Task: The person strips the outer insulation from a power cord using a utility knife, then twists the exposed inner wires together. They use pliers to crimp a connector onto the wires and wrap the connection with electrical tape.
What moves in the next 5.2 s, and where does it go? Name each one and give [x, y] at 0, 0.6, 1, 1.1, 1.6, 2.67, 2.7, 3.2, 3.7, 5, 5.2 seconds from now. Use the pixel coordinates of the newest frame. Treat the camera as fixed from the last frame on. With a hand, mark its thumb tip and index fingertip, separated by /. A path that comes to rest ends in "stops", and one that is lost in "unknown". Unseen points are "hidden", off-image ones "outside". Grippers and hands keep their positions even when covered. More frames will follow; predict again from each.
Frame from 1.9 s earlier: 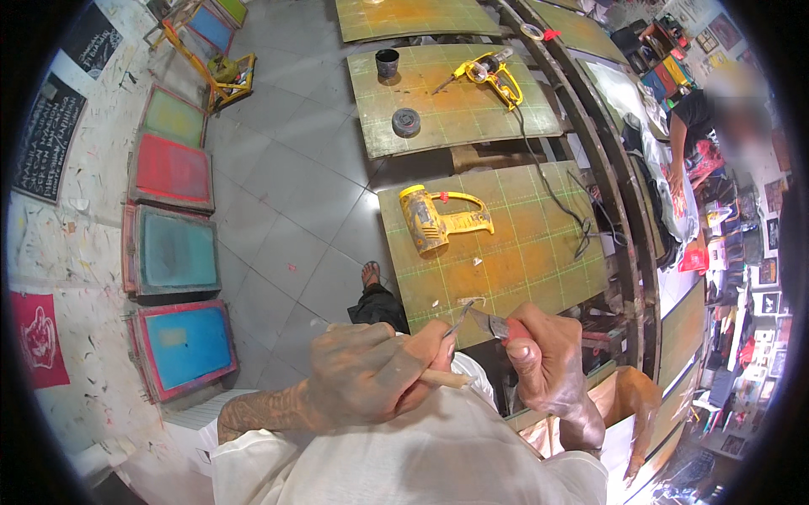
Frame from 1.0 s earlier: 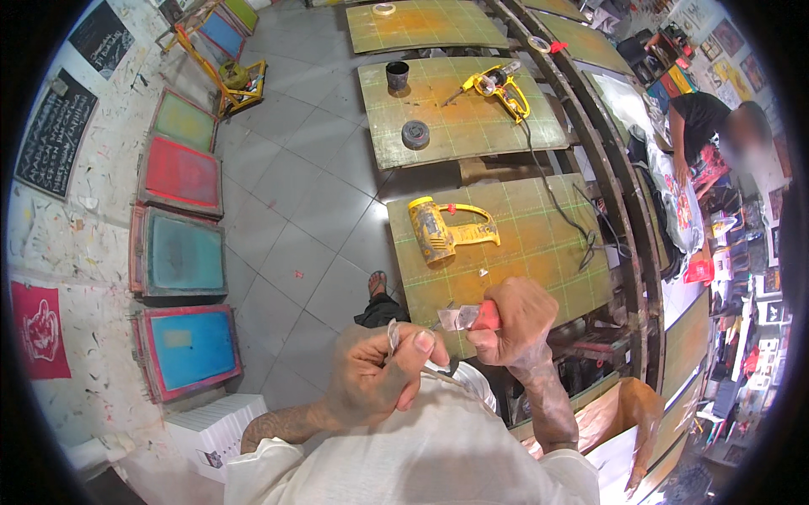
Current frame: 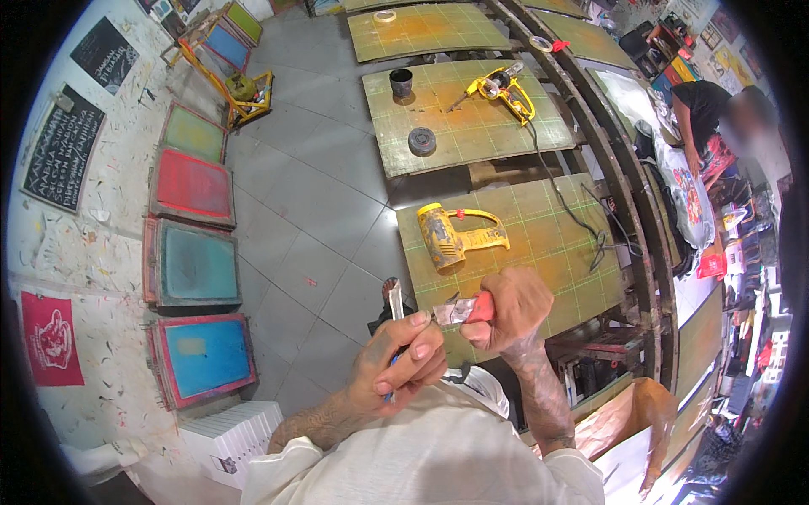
red utility knife: [480, 307] [478, 301] [433, 300] [434, 301] [452, 289] [469, 337] [470, 329] [477, 279] [468, 347] [557, 339] [584, 317]
beige power cord with stripped wire ends: [404, 353] [429, 404] [412, 425] [415, 429] [421, 417] [442, 403] [442, 396] [391, 391] [384, 345] [476, 378] [483, 379]
left hand: [413, 305]/[419, 355] [388, 311]/[359, 340] [390, 358]/[354, 354] [390, 367]/[354, 357] [393, 330]/[355, 348] [422, 318]/[412, 359] [420, 318]/[413, 356] [338, 309]/[337, 355] [349, 269]/[381, 298] [474, 330]/[474, 335] [480, 335]/[479, 340]
right hand: [455, 323]/[487, 288] [448, 340]/[472, 282] [408, 340]/[440, 283] [408, 339]/[443, 281] [430, 326]/[456, 277] [469, 339]/[481, 313] [471, 331]/[483, 307] [439, 298]/[434, 268] [407, 377]/[422, 327] [513, 330]/[523, 311] [523, 333]/[526, 321]

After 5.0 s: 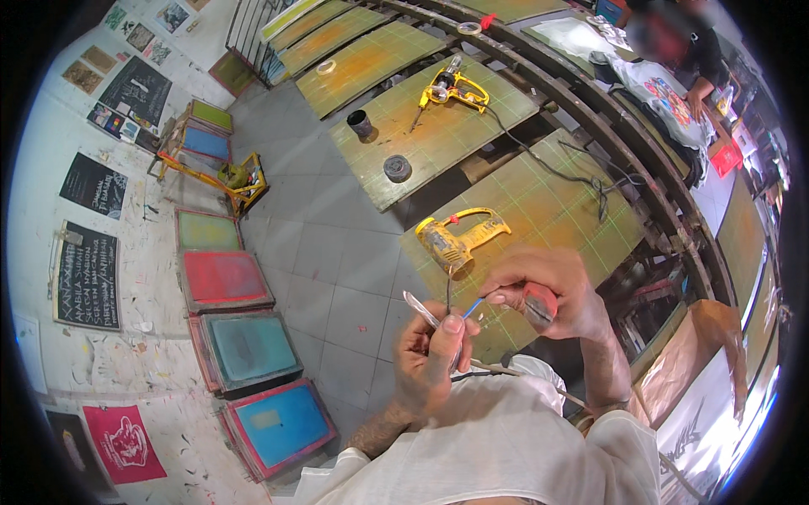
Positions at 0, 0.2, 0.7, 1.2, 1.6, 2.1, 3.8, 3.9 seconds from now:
red utility knife: [540, 303] [560, 272] [517, 311] [502, 317] [500, 316] [498, 301] [509, 294] [509, 296]
beige power cord with stripped wire ends: [470, 362] [477, 361] [475, 345] [468, 353] [464, 361] [460, 363] [485, 394] [485, 395]
left hand: [450, 320]/[461, 325] [458, 322]/[467, 328] [456, 302]/[461, 304] [446, 316]/[450, 314] [446, 325]/[450, 323] [451, 311]/[457, 309] [447, 318]/[461, 342] [445, 316]/[461, 340]
right hand: [493, 309]/[493, 288] [501, 309]/[499, 297] [504, 325]/[510, 309] [475, 333]/[499, 314] [474, 336]/[499, 311] [476, 314]/[501, 300] [480, 315]/[510, 286] [481, 312]/[511, 288]

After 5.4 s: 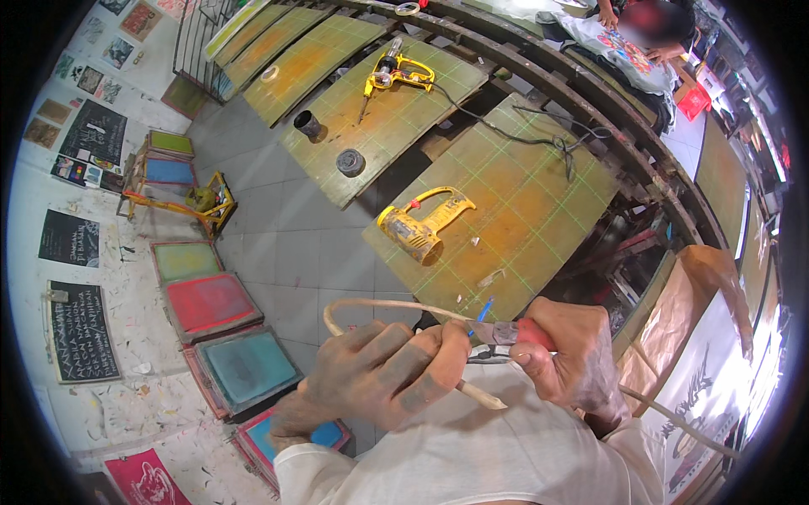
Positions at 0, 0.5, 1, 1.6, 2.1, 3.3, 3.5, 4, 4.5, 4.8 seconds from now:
red utility knife: [528, 335] [522, 307] [573, 268] [506, 308] [511, 307] [520, 231] [516, 233] [518, 237] stops
beige power cord with stripped wire ends: [367, 303] [351, 285] [467, 347] [464, 335] [478, 335] [482, 342] [467, 334] [474, 338] [447, 332] [474, 333]
left hand: [446, 354]/[454, 333] [446, 351]/[462, 337] [452, 329]/[451, 319] [443, 320]/[451, 311] [455, 327]/[460, 322] [436, 299]/[454, 294] [402, 286]/[429, 293] [402, 272]/[418, 289] [424, 292]/[443, 308] [440, 281]/[453, 298]
right hand: [499, 353]/[534, 339] [499, 302]/[530, 298] [547, 285]/[528, 278] [469, 340]/[492, 302] [469, 340]/[505, 299] [513, 228]/[521, 232] [515, 240]/[522, 234] [478, 256]/[470, 235] [468, 297]/[471, 288] [488, 321]/[495, 312]

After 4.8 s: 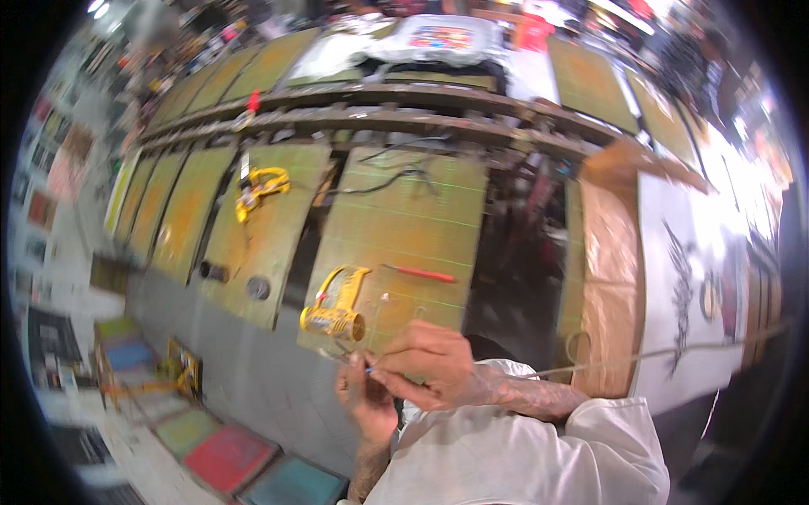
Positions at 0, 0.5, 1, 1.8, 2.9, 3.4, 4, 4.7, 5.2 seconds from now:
beige power cord with stripped wire ends: [386, 385] [356, 424] [289, 434] [299, 372] [299, 327] [289, 312] [379, 307] [434, 307] [500, 262]
left hand: [342, 359]/[362, 364] [323, 378]/[335, 380] [257, 406]/[267, 410] [265, 365]/[283, 344] [276, 292]/[287, 281] [281, 288]/[297, 287] [332, 306]/[363, 295] [396, 272]/[416, 277] [448, 254]/[452, 255]
right hand: [382, 374]/[380, 365] [355, 408]/[355, 403] [291, 409]/[290, 403] [311, 386]/[311, 377] [307, 345]/[314, 342] [278, 330]/[298, 285] [359, 323]/[374, 295] [408, 301]/[404, 278] [480, 258]/[487, 262]

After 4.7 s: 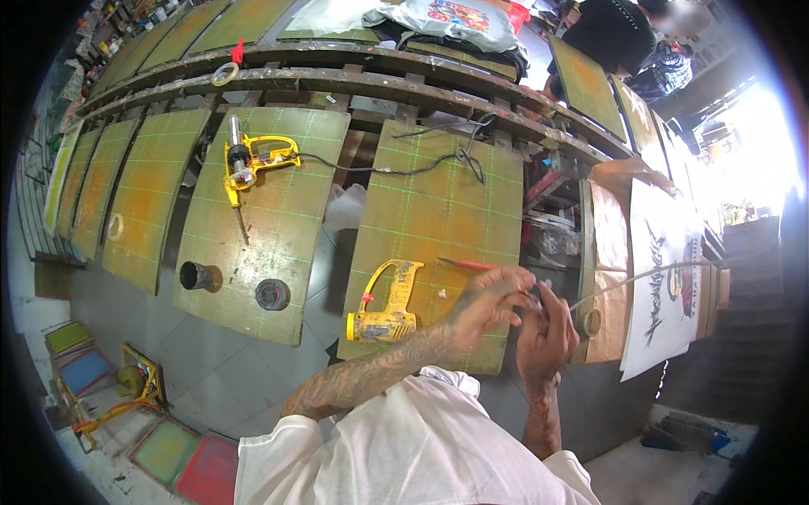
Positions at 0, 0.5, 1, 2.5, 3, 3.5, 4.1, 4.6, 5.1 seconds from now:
beige power cord with stripped wire ends: [569, 309] [550, 255] [530, 256] [528, 253] [526, 260] [525, 264] [534, 257] stops
left hand: [520, 277]/[528, 279] [508, 247]/[506, 247] [515, 251]/[511, 235] [516, 251]/[509, 231] [514, 251]/[510, 232] [512, 250]/[511, 231] [502, 251]/[506, 232] stops
right hand: [539, 306]/[542, 285] [532, 251]/[534, 253] [518, 257]/[523, 264] [521, 255]/[522, 264] [522, 261]/[523, 256] [520, 260]/[521, 255] [528, 258]/[530, 256] stops

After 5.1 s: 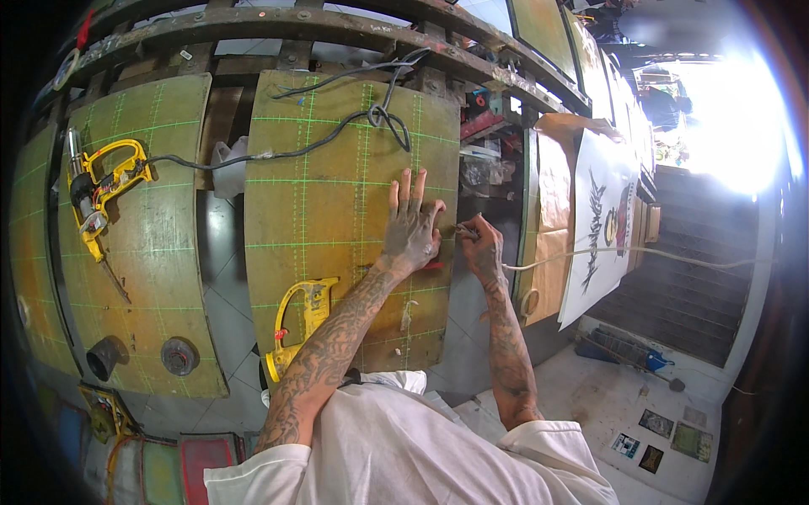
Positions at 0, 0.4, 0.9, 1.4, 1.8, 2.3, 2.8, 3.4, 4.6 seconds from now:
red utility knife: [431, 265] [431, 265] [431, 265] [431, 265] [430, 255] [429, 241] [400, 252] stops
beige power cord with stripped wire ends: [470, 234] [466, 244] [463, 245] [463, 246] [460, 244] [500, 228] [513, 316] [478, 365] [482, 349]
left hand: [435, 232]/[439, 207] [435, 232]/[439, 208] [435, 232]/[440, 208] [434, 233]/[440, 208] [436, 236]/[441, 209] [460, 232]/[461, 212] [496, 337]/[502, 310] [459, 403]/[468, 366] [454, 357]/[443, 347]
right hand: [464, 232]/[468, 227] [459, 240]/[464, 233] [460, 242]/[464, 235] [462, 244]/[463, 238] [463, 244]/[465, 238] [494, 238]/[498, 241] [506, 326]/[505, 311] [457, 381]/[480, 367] [462, 353]/[451, 354]

